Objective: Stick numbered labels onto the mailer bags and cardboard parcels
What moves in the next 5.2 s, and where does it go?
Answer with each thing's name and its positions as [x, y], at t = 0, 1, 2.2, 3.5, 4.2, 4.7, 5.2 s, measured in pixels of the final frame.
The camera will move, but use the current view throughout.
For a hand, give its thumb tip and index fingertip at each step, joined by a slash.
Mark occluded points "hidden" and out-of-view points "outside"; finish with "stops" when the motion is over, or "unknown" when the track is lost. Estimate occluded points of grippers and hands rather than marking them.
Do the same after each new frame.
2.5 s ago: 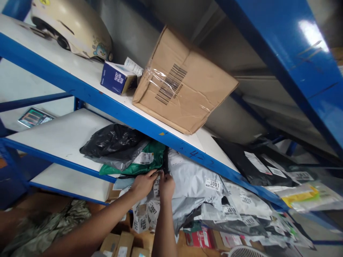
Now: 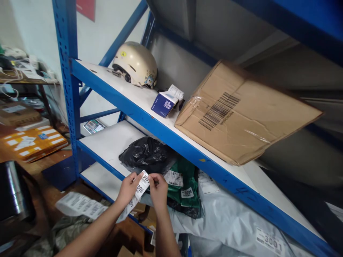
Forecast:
strip of numbered labels: [134, 200] [137, 173] [145, 173] [144, 172] [141, 181] [128, 166] [128, 165]
label 3005: [145, 178] [153, 178] stops
label 3006: hidden [149, 156] [154, 156] [156, 157] hidden hidden hidden
label 3008: hidden hidden [139, 179] [140, 176] hidden hidden [135, 153]
left hand: [144, 174]/[138, 183] [148, 150]/[143, 158] [150, 156]/[147, 163] [152, 159]/[146, 165] [147, 167]/[145, 167] [139, 151]/[132, 156] [146, 145]/[140, 150]
right hand: [151, 176]/[148, 177] [150, 152]/[147, 150] [157, 159]/[155, 159] [158, 156]/[156, 159] [156, 161]/[156, 162] [155, 163]/[155, 165] [154, 182]/[164, 170]

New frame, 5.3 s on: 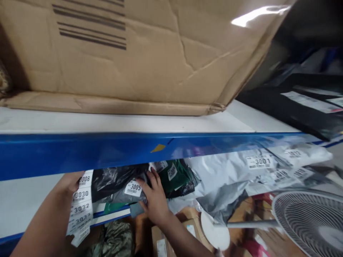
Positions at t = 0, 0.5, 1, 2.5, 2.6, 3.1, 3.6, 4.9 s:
strip of numbered labels: [81, 207] [111, 206] outside outside outside outside outside outside
label 3008: [85, 178] hidden hidden hidden hidden outside outside outside
left hand: [99, 155]/[95, 166] [113, 187]/[109, 187] outside/[245, 253] outside outside outside outside outside
right hand: [136, 202]/[135, 178] [170, 233]/[164, 224] outside outside outside outside outside outside

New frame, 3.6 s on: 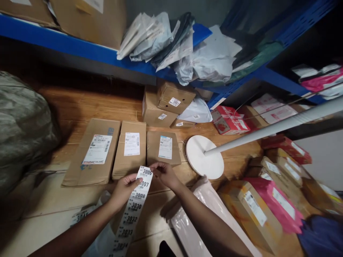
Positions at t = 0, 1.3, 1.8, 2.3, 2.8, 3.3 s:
strip of numbered labels: [134, 208] [130, 218] [131, 228] [118, 231] [67, 254] [52, 242]
label 3008: [139, 196] [134, 200] [135, 199] [123, 206] [77, 233] [66, 208]
left hand: [145, 178]/[146, 177] [137, 182]/[138, 183] [134, 183]/[135, 190] [126, 197]/[125, 202] [74, 238]/[79, 246] [60, 210]/[75, 210]
right hand: [149, 167]/[149, 170] [138, 183]/[138, 184] [139, 180]/[140, 183] [128, 189]/[130, 191] [129, 180]/[132, 186] [66, 205]/[74, 202]

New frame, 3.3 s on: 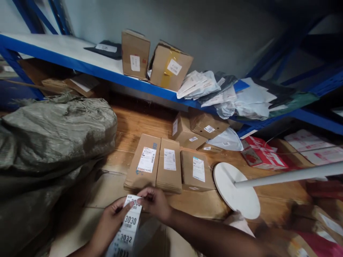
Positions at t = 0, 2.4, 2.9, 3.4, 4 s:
strip of numbered labels: [128, 227] hidden hidden [139, 182] [152, 193]
long wide cardboard box: [144, 162] [144, 162] [144, 162] [149, 158] [151, 156]
short cardboard box: [196, 171] [191, 168] [204, 184] [198, 177] [201, 171]
label 3008: [134, 202] [194, 183] [204, 199] hidden hidden
right hand: [135, 199]/[136, 199] [215, 171]/[199, 172] [229, 196]/[212, 189] [221, 189]/[209, 183] [176, 187]/[179, 185]

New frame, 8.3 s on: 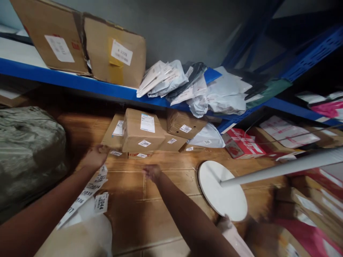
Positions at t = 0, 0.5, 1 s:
long wide cardboard box: [115, 133] [111, 104] hidden

